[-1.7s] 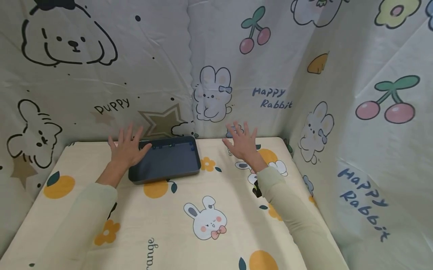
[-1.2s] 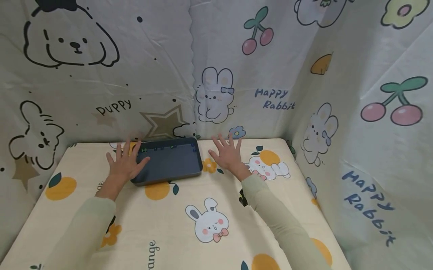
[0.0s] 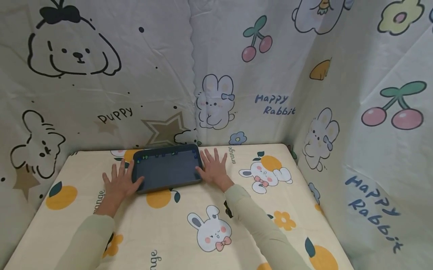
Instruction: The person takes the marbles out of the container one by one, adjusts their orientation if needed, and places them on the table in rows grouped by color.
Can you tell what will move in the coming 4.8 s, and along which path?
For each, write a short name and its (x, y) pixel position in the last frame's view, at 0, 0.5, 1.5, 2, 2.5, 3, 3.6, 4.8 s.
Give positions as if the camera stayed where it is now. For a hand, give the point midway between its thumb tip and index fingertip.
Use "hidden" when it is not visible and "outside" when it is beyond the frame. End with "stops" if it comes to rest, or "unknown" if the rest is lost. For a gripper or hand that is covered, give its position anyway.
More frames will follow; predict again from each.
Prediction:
dark rectangular tray: (167, 168) (167, 168) (167, 169) (168, 168) (175, 166) (184, 165) (194, 165) (204, 167)

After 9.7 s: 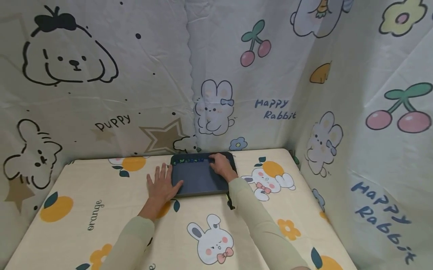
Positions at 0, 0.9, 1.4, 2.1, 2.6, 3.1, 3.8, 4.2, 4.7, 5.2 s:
blue glass marble: hidden (211, 162) (204, 166) (199, 183) (188, 208) (190, 210) stops
right hand: (210, 159) (211, 163) (203, 166) (199, 183) (189, 208) (192, 208) (192, 209) (192, 210) (191, 204) (199, 177)

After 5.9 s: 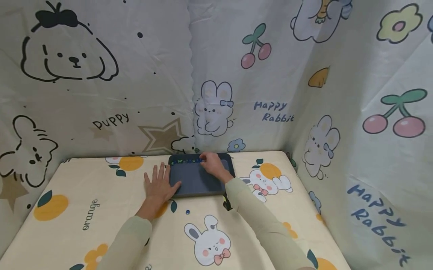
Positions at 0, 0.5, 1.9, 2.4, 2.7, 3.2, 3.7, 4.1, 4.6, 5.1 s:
blue glass marble: hidden hidden hidden (199, 164) (198, 169) (197, 177) (198, 191) (201, 203) (203, 210) (201, 211)
right hand: (201, 159) (202, 161) (200, 162) (200, 165) (198, 170) (197, 177) (198, 190) (202, 202) (204, 209) (202, 210)

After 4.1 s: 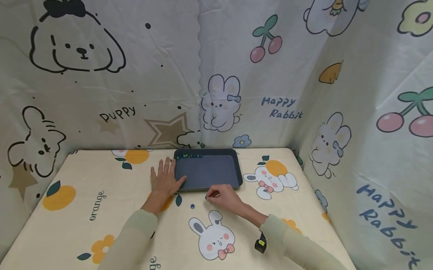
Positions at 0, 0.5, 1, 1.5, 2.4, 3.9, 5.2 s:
right hand: (207, 197) (209, 205) (206, 206) (206, 205) (206, 199) (199, 156) (200, 157)

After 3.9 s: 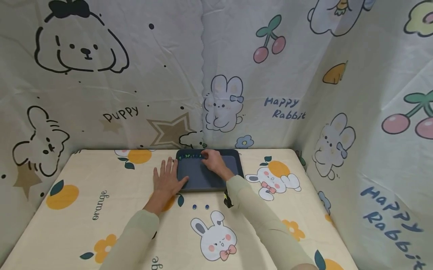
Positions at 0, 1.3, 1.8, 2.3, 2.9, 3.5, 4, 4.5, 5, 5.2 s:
blue glass marble: hidden hidden hidden hidden hidden (228, 163) (225, 179) (221, 199) (221, 206) (220, 207)
right hand: (202, 156) (202, 157) (205, 162) (220, 179) (228, 164) (228, 163) (224, 178) (221, 197) (221, 204) (220, 205)

